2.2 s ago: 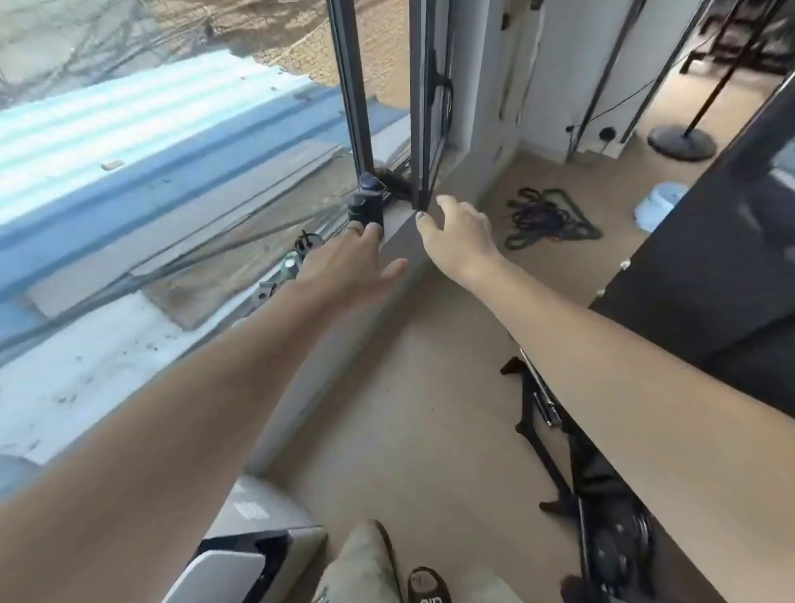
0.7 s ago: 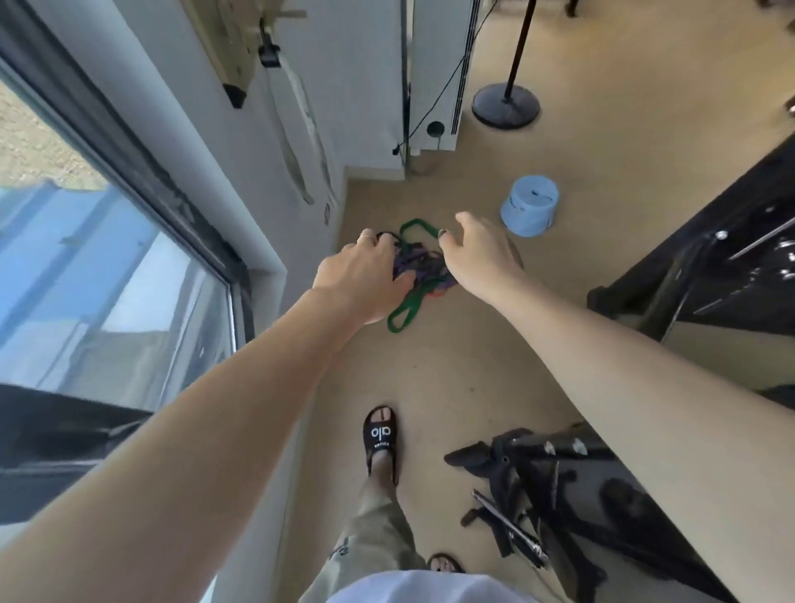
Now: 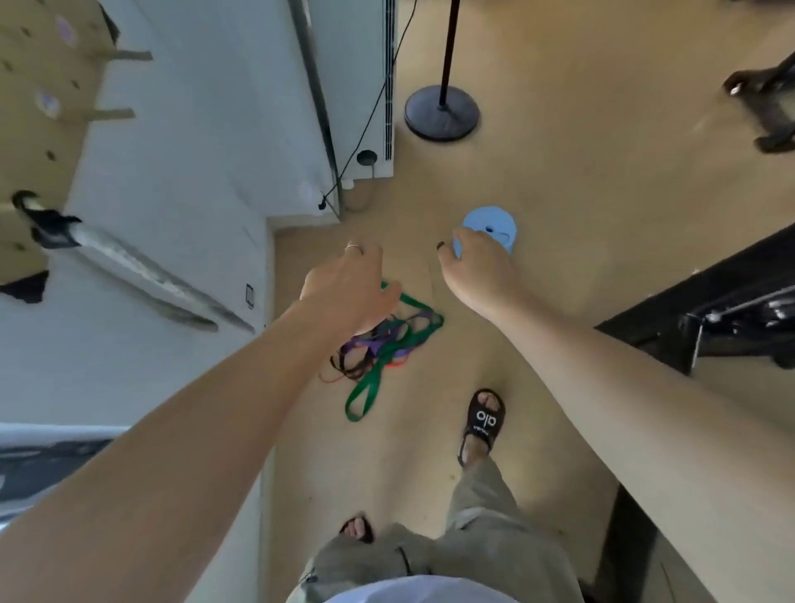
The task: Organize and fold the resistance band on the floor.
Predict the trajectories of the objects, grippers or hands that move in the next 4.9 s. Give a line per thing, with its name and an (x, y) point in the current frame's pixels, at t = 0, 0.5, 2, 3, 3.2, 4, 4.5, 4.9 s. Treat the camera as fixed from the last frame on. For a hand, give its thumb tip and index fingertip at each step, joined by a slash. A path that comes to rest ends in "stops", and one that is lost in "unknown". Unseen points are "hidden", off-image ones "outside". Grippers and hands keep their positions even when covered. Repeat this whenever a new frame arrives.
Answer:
green resistance band: (388, 351) (388, 351) (388, 351) (380, 335) (383, 332) (371, 284) (378, 295) (387, 315)
left hand: (394, 277)/(371, 251) (436, 165)/(411, 164) (366, 243)/(359, 255) (412, 296)/(404, 306) (418, 285)/(409, 295) (397, 248)/(384, 256) (390, 261)/(385, 263) (389, 276)/(390, 281)
right hand: (448, 245)/(452, 259) (464, 135)/(466, 144) (372, 240)/(369, 243) (412, 279)/(408, 290) (415, 276)/(414, 280) (396, 254)/(396, 254) (391, 261)/(385, 265) (376, 284)/(367, 286)

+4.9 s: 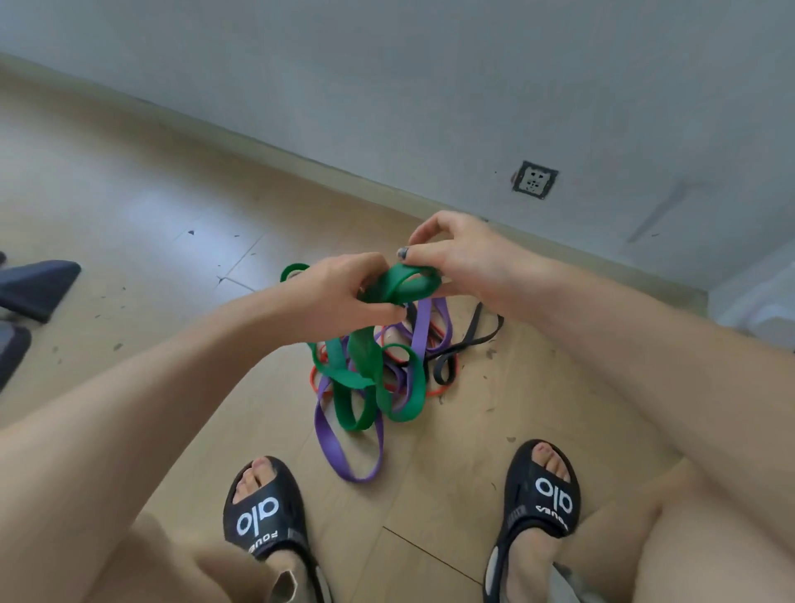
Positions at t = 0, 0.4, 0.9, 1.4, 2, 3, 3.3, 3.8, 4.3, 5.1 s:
green resistance band: (369, 342) (362, 295) (387, 257) (383, 313) (405, 251) (369, 250) (389, 239) (377, 299) (392, 239) (376, 251)
left hand: (408, 311)/(390, 299) (391, 305)/(383, 282) (401, 273)/(398, 258) (431, 274)/(421, 255) (399, 294)/(390, 266) (388, 275)/(375, 249) (369, 289)/(357, 267) (409, 263)/(412, 236) (376, 289)/(376, 268) (387, 283)/(373, 257)
right hand: (398, 256)/(411, 248) (401, 247)/(417, 216) (445, 229)/(455, 200) (393, 182)/(407, 231) (461, 124)/(462, 162) (364, 160)/(385, 194) (441, 126)/(449, 161) (380, 181)/(377, 222) (411, 122)/(429, 163) (375, 175)/(392, 189)

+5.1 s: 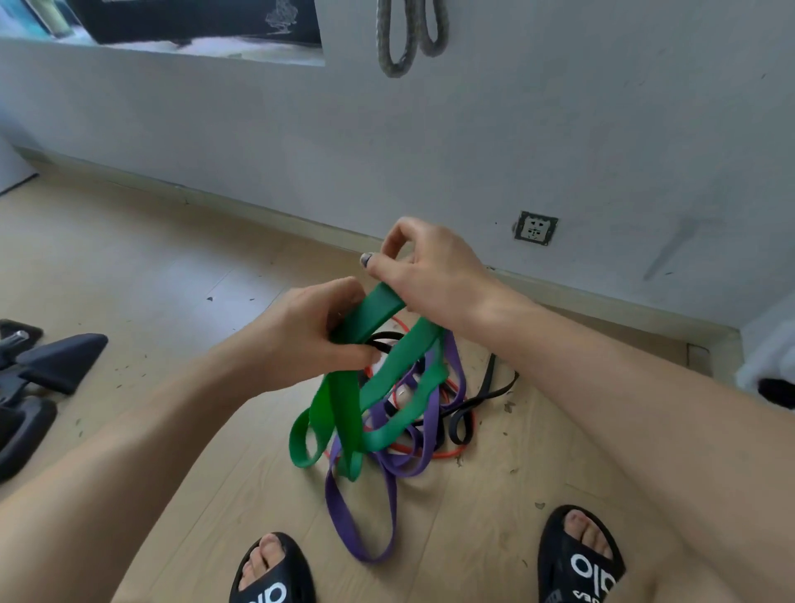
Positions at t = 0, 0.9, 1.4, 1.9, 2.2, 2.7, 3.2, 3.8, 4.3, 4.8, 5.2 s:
green resistance band: (369, 318) (364, 309) (383, 286) (360, 301) (382, 292) (359, 318) (374, 309) (376, 311) (392, 297) (393, 304) (371, 313)
left hand: (379, 353)/(364, 328) (362, 342)/(359, 315) (360, 300)/(346, 300) (341, 346)/(337, 331) (341, 322)/(325, 326) (371, 345)/(376, 325) (372, 336)/(366, 334) (378, 335)/(362, 341) (370, 324)/(370, 333) (382, 336)/(368, 336) (377, 327)/(364, 348)
right hand: (359, 250)/(378, 261) (351, 248)/(367, 262) (404, 242)/(409, 279) (352, 254)/(366, 256) (408, 248)/(429, 273) (347, 285)/(376, 308) (365, 273)/(392, 301) (368, 275)/(396, 299) (389, 262)/(413, 286) (399, 266)/(413, 293) (365, 279)/(382, 313)

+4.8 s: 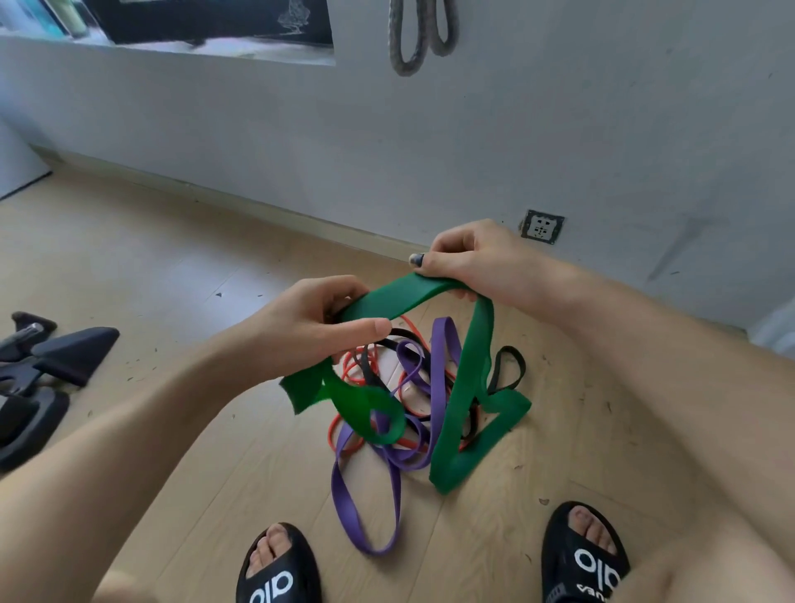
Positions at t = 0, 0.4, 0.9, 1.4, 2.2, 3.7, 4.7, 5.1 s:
green resistance band: (404, 293) (382, 301) (389, 292) (417, 318) (407, 285) (412, 312) (392, 317) (397, 303)
left hand: (392, 323)/(379, 324) (388, 315)/(375, 335) (363, 358)/(360, 326) (359, 335)/(363, 345) (328, 408)/(332, 391) (309, 383)/(315, 341) (335, 366)/(324, 350) (387, 337)/(405, 301)
right hand: (409, 257)/(422, 284) (377, 268)/(393, 302) (387, 262)/(410, 279) (385, 289)/(393, 305) (424, 301)/(431, 292) (447, 294)/(473, 297) (445, 326)/(427, 301) (390, 323)/(368, 280)

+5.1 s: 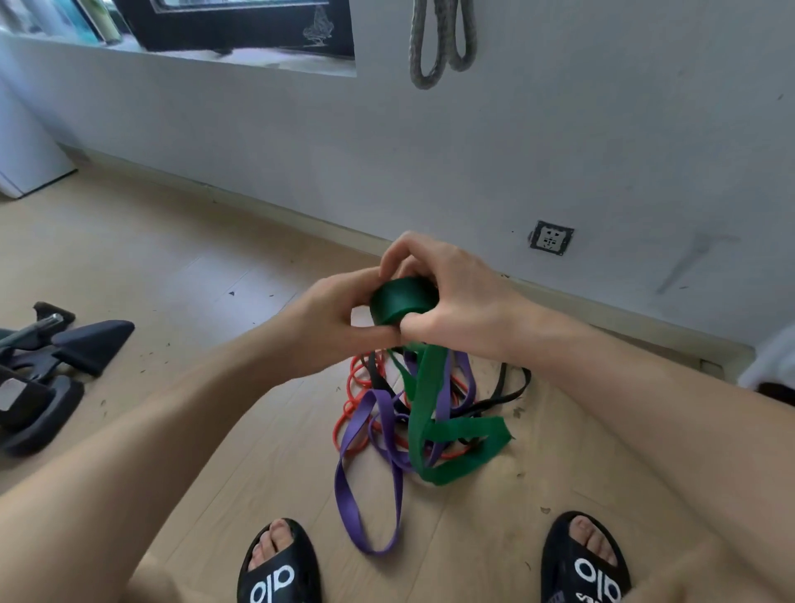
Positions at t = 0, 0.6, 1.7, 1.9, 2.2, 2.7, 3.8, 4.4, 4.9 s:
green resistance band: (410, 302) (395, 291) (379, 284) (362, 281) (362, 369) (364, 310) (343, 309) (294, 340) (255, 364)
left hand: (399, 335)/(417, 301) (364, 321)/(349, 324) (379, 353)/(383, 336) (396, 362)/(388, 325) (407, 343)/(404, 311) (399, 332)/(389, 315) (361, 351)/(353, 331) (317, 353)/(298, 354) (268, 406)/(243, 382)
right hand: (403, 321)/(384, 279) (433, 317)/(421, 283) (397, 314)/(376, 271) (368, 308)/(349, 263) (353, 263)/(359, 243) (367, 232)/(388, 224) (407, 195)/(419, 187) (413, 250)/(422, 219) (317, 357)/(301, 342)

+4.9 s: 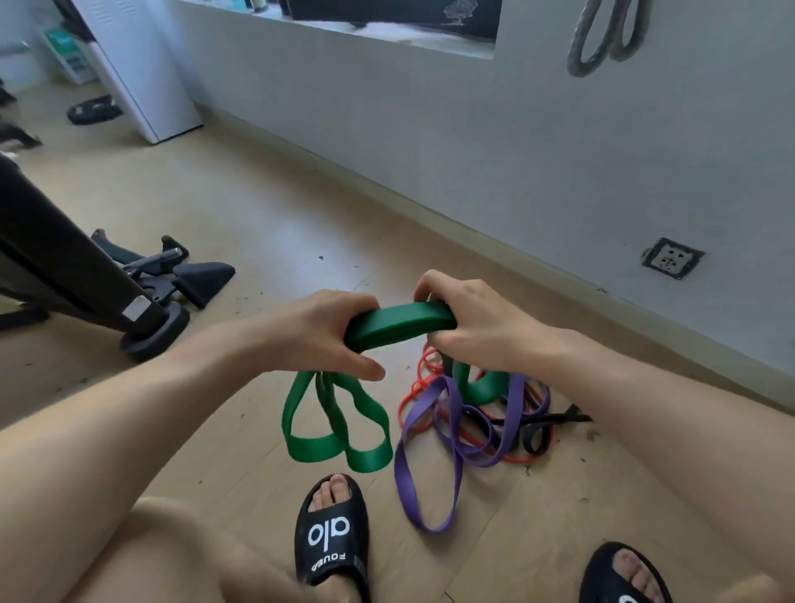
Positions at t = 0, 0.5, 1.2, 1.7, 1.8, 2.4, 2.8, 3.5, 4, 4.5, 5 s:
green resistance band: (391, 323) (151, 286) (270, 345) (272, 341) (272, 342) (272, 320) (355, 408) stops
purple resistance band: (460, 429) (460, 429) (460, 429) (460, 429) (460, 429) (460, 429) (474, 420) (473, 404) (565, 364) (578, 396) (543, 366)
left hand: (383, 366)/(365, 339) (237, 400)/(239, 379) (256, 441)/(249, 424) (249, 436)/(244, 425) (243, 435)/(238, 427) (299, 405)/(280, 372) (341, 391)/(331, 354) (433, 376)/(441, 352) (529, 290)/(536, 276) (569, 333)/(534, 312) (596, 345)/(579, 327)
right hand: (434, 330)/(421, 312) (359, 316)/(349, 314) (344, 366)/(340, 363) (352, 365)/(349, 356) (352, 357)/(348, 353) (361, 359)/(352, 334) (426, 421)/(411, 413) (459, 348)/(466, 337) (561, 323)/(575, 300) (585, 323)/(580, 307) (584, 240)/(624, 234)

